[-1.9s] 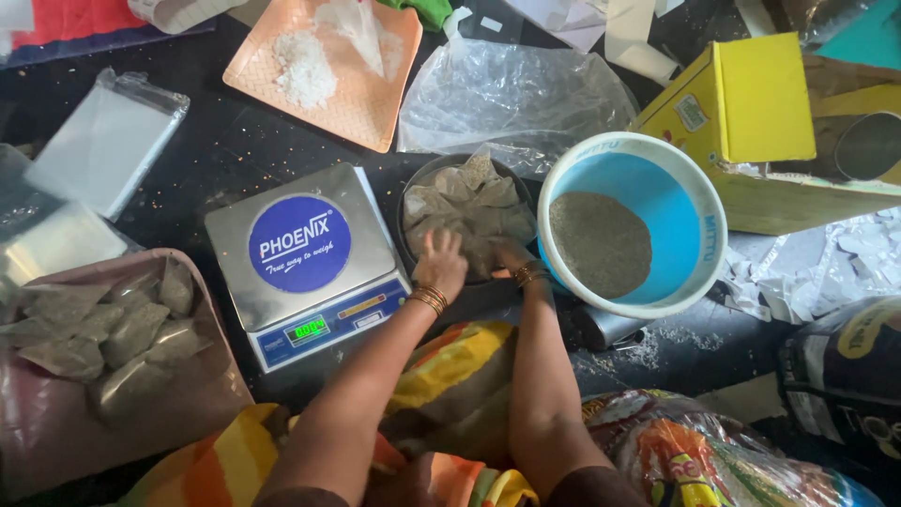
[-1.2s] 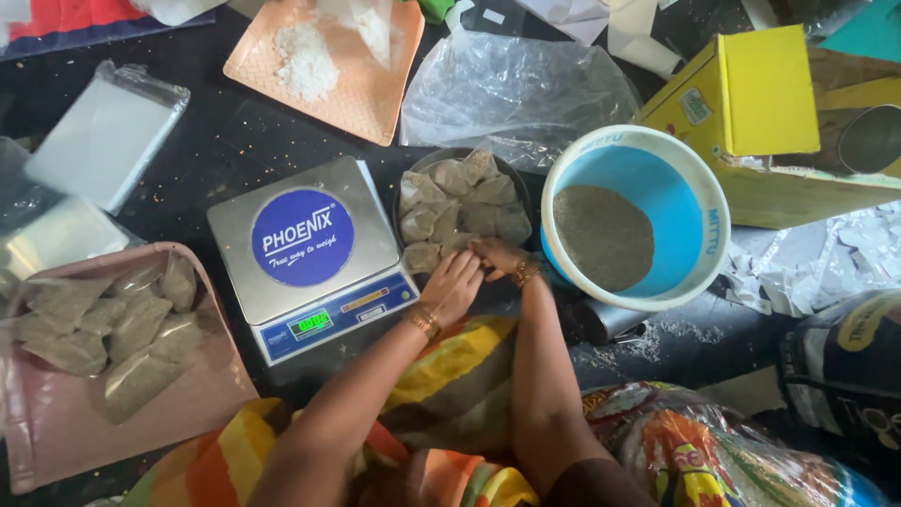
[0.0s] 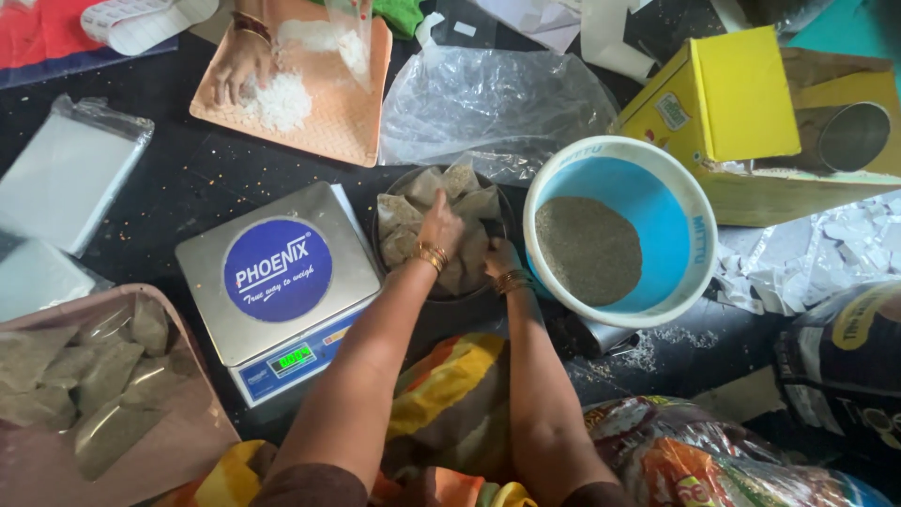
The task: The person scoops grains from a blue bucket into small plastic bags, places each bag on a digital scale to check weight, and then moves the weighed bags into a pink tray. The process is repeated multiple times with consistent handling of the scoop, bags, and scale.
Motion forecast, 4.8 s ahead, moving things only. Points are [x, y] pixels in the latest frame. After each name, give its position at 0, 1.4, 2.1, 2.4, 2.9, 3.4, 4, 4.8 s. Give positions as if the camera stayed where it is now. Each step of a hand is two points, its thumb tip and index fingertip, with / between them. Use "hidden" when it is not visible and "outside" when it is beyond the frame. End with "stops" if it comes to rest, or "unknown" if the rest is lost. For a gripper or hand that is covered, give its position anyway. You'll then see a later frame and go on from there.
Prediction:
left hand: [460, 218]/[452, 225] [456, 323]/[459, 295] [445, 221]/[445, 215] [439, 202]/[437, 197] [447, 199]/[444, 209] [436, 185]/[434, 191] [374, 338]/[378, 321] outside
right hand: [478, 245]/[475, 241] [448, 208]/[460, 176] [453, 225]/[469, 184] [456, 231]/[471, 188] [452, 233]/[475, 185] [452, 230]/[473, 192] [459, 219]/[475, 174] [477, 289]/[484, 267]

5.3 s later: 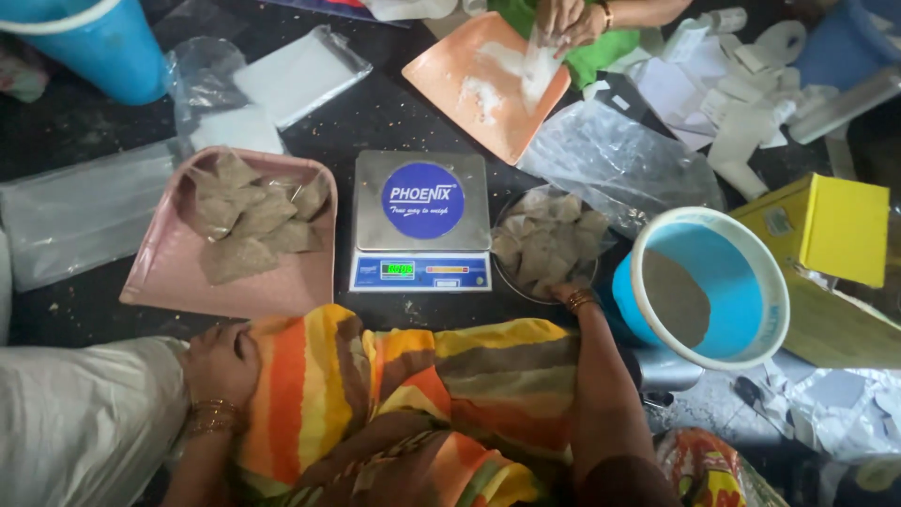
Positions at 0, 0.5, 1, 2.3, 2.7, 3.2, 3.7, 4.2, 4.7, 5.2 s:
left hand: [244, 336]/[245, 329] [244, 335]/[244, 326] [255, 329]/[252, 324] [262, 312]/[257, 307] [263, 309]/[256, 305] [302, 299]/[297, 296] [331, 312]/[331, 312] [326, 315]/[331, 313] [327, 314]/[332, 312] [322, 284]/[325, 285]
right hand: [535, 278]/[561, 271] [555, 257]/[571, 248] [482, 249]/[484, 242] [474, 258]/[484, 257] [467, 268]/[476, 268] [447, 292]/[454, 292] [467, 301]/[470, 300] [523, 231]/[532, 242] [509, 253]/[521, 229] [438, 330]/[438, 323]

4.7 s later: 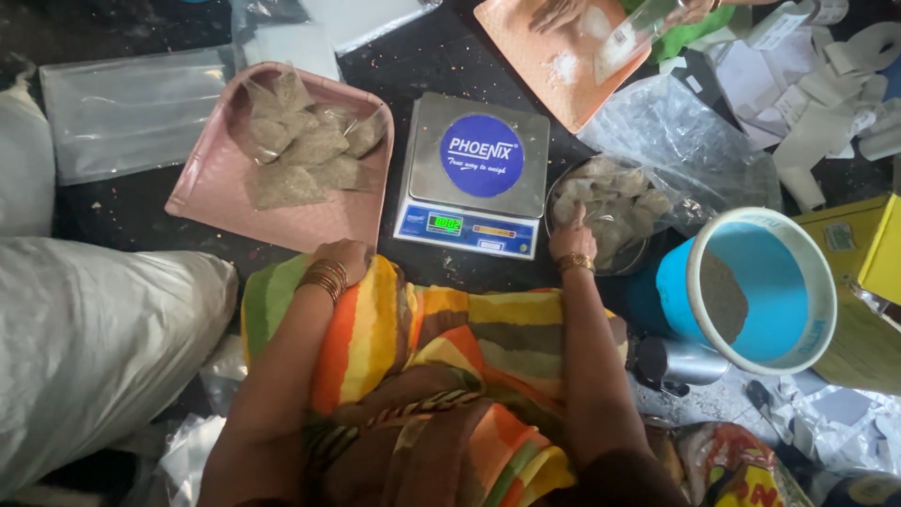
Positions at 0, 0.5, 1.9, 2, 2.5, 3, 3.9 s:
small clear bag of brown grains: [286, 186] [286, 186] [318, 173] [348, 196] [459, 260] [454, 252] [469, 186]
left hand: [365, 258]/[368, 256] [363, 227]/[365, 228] [318, 159]/[317, 172] [350, 179]/[344, 182] [464, 279]/[461, 274] [443, 274]/[440, 234] [453, 206]/[452, 184]
right hand: [555, 225]/[571, 202] [470, 290]/[469, 283] [467, 277]/[467, 272] [461, 271]/[457, 266] [447, 287]/[471, 246] [446, 277]/[463, 242] [476, 208]/[484, 188]

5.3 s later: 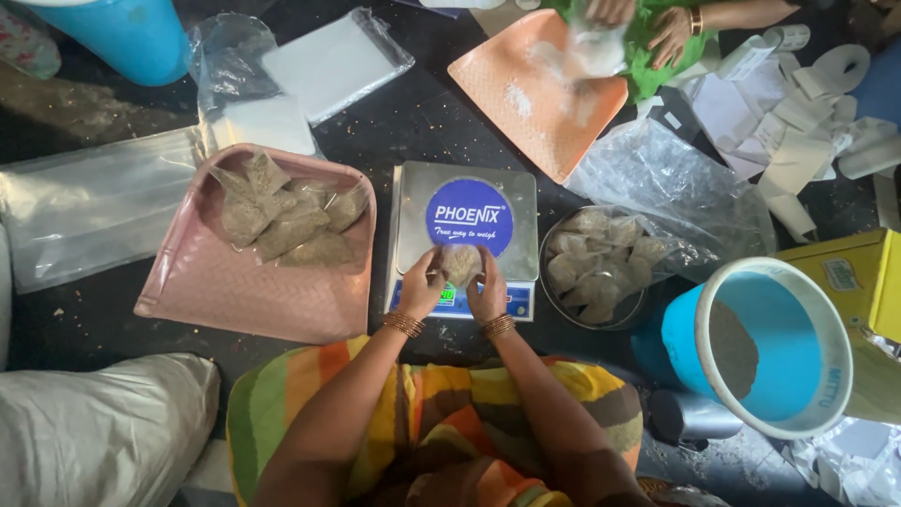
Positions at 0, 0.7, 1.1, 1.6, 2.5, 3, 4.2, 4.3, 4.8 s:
small clear bag of brown grains: [460, 263] [459, 251] [460, 262] [459, 262] [459, 262] [468, 266] [646, 299] [643, 297] [633, 300]
left hand: [447, 269]/[443, 241] [441, 264]/[440, 239] [437, 271]/[430, 244] [403, 268]/[402, 252] [431, 344]/[428, 335] [428, 356]/[424, 350] [412, 363]/[411, 353] stops
right hand: [474, 274]/[483, 239] [469, 262]/[475, 239] [475, 269]/[483, 241] [499, 289]/[504, 268] [486, 318]/[485, 277] [494, 257]/[487, 256] [661, 289]/[661, 294] [650, 292]/[649, 296] [633, 290]/[639, 292]

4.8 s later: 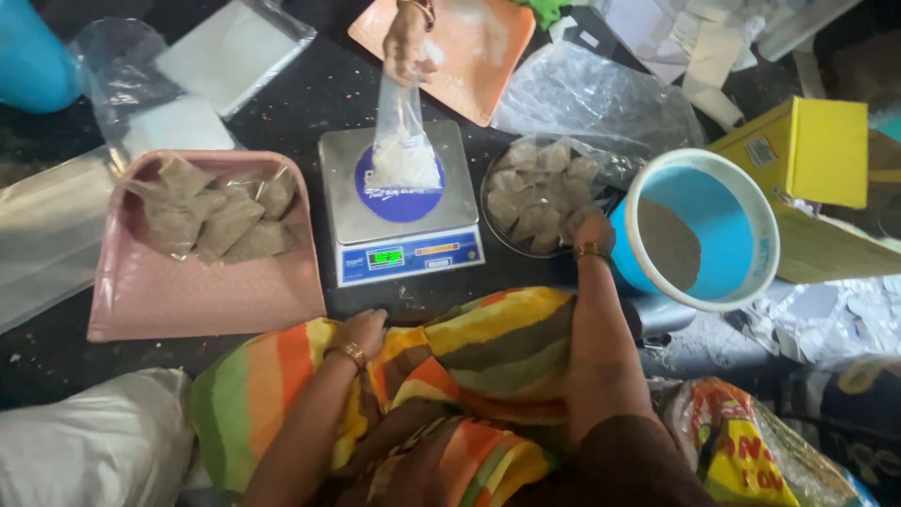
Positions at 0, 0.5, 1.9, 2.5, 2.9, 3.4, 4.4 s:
left hand: [386, 327]/[384, 320] [384, 325]/[383, 320] [382, 319]/[387, 317] [385, 328]/[392, 321] [301, 321]/[298, 307] [246, 341]/[242, 336] [246, 341]/[241, 337]
right hand: [578, 213]/[584, 214] [565, 217]/[583, 210] [623, 233]/[643, 206] [650, 252]/[661, 231] [568, 232]/[574, 214] [536, 224]/[559, 201] [533, 237]/[537, 234]

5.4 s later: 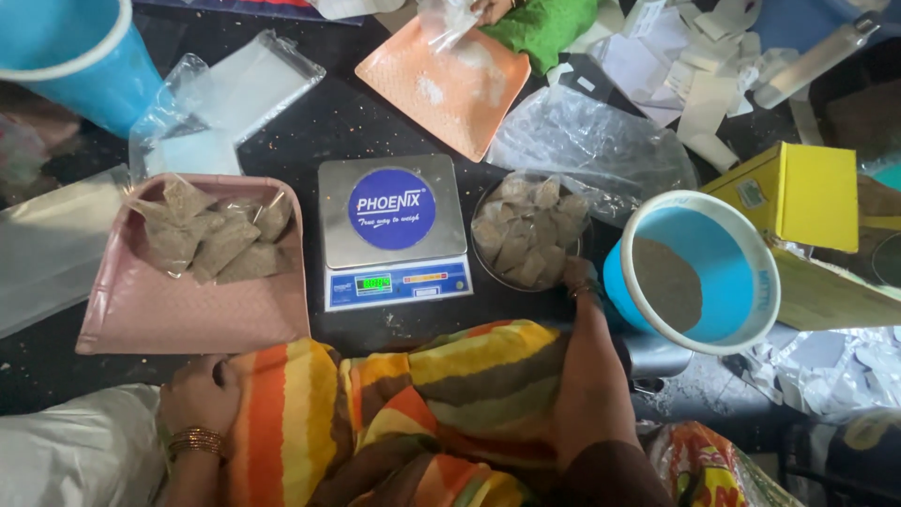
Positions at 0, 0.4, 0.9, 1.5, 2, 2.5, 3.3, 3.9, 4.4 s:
small clear bag of brown grains: [186, 197] [186, 197] [186, 197] [186, 197] [186, 197] [189, 193] [204, 155] [409, 312] [396, 336]
left hand: [226, 366]/[220, 359] [230, 357]/[222, 357] [233, 350]/[230, 353] [260, 328]/[253, 332] [211, 236]/[191, 218] [186, 173]/[163, 170] [176, 128]/[176, 125] [387, 303]/[388, 297] [357, 355]/[354, 321]
right hand: [555, 258]/[558, 255] [541, 271]/[542, 258] [545, 283]/[556, 273] [532, 276]/[551, 268] [375, 357]/[370, 349] [386, 357]/[377, 345] [373, 343]/[356, 326] [396, 335]/[410, 286] [385, 360]/[396, 320]

